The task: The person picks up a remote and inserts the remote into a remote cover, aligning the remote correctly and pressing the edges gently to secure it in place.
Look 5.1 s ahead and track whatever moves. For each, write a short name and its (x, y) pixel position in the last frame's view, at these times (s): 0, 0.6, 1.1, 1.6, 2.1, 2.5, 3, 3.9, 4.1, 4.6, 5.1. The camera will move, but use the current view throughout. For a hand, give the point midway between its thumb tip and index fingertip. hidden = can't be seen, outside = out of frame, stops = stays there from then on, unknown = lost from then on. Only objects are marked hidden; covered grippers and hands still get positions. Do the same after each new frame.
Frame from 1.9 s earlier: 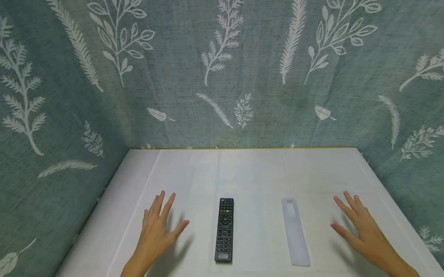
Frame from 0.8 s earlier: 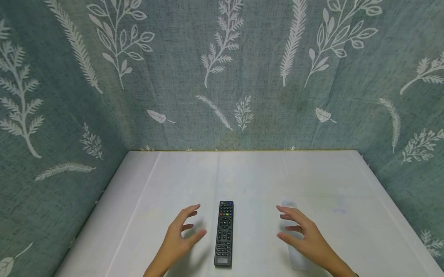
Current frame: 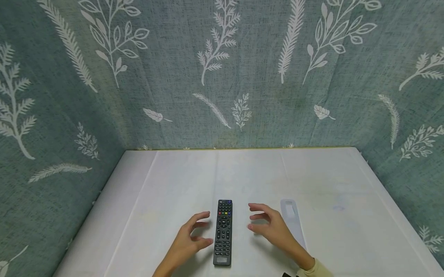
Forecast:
black remote control: (223, 232) (223, 233) (225, 231) (226, 231) (228, 230) (229, 230) (233, 228) (243, 222) (246, 220) (256, 216) (265, 212)
left hand: (207, 225) (212, 230) (214, 232) (214, 232) (216, 230) (217, 229) (221, 227) (231, 220) (233, 218) (241, 219) (251, 214)
right hand: (242, 214) (227, 219) (223, 221) (224, 221) (225, 220) (227, 219) (231, 216) (242, 209) (246, 207) (257, 203) (265, 201)

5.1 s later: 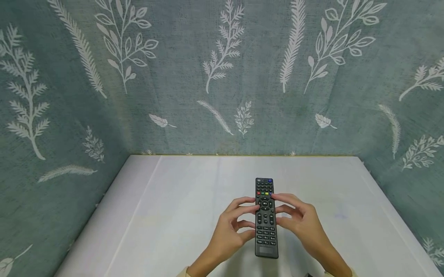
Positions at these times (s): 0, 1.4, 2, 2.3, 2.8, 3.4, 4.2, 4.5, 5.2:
black remote control: (266, 216) (288, 211) (295, 209) (295, 209) (300, 201) (299, 187) (297, 188) (297, 191) (291, 193)
left hand: (252, 219) (274, 208) (279, 205) (280, 200) (286, 195) (288, 187) (287, 183) (287, 186) (280, 188)
right hand: (266, 206) (285, 199) (290, 198) (292, 200) (296, 196) (297, 190) (296, 187) (295, 190) (289, 191)

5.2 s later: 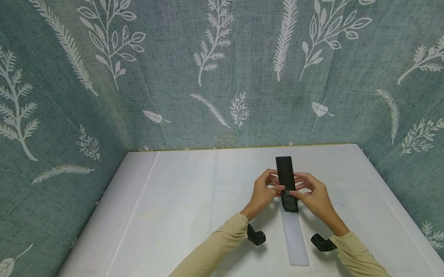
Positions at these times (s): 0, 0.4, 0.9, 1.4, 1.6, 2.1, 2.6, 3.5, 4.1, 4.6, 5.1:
black remote control: (287, 185) (284, 184) (282, 185) (283, 186) (282, 186) (280, 185) (284, 186) (282, 179) (270, 172) (257, 172) (247, 171)
translucent white remote cover: (293, 232) (293, 232) (293, 232) (288, 229) (287, 230) (283, 230) (281, 230) (275, 227) (250, 229) (217, 233) (207, 230)
left hand: (276, 180) (273, 180) (271, 182) (272, 181) (271, 182) (270, 182) (272, 182) (269, 182) (256, 177) (244, 177) (234, 178)
right hand: (285, 182) (283, 185) (280, 203) (285, 211) (286, 213) (287, 214) (284, 206) (283, 190) (271, 184) (259, 184) (250, 182)

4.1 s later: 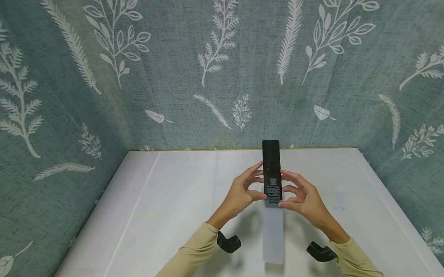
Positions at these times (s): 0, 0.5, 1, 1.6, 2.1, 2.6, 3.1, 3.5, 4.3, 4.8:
black remote control: (273, 174) (260, 173) (251, 173) (247, 175) (248, 175) (248, 176) (249, 177) stops
translucent white remote cover: (273, 226) (258, 227) (252, 230) (249, 233) stops
left hand: (258, 178) (247, 179) (237, 179) (233, 179) (234, 180) stops
right hand: (273, 186) (262, 185) (253, 183) (250, 184) (251, 186) stops

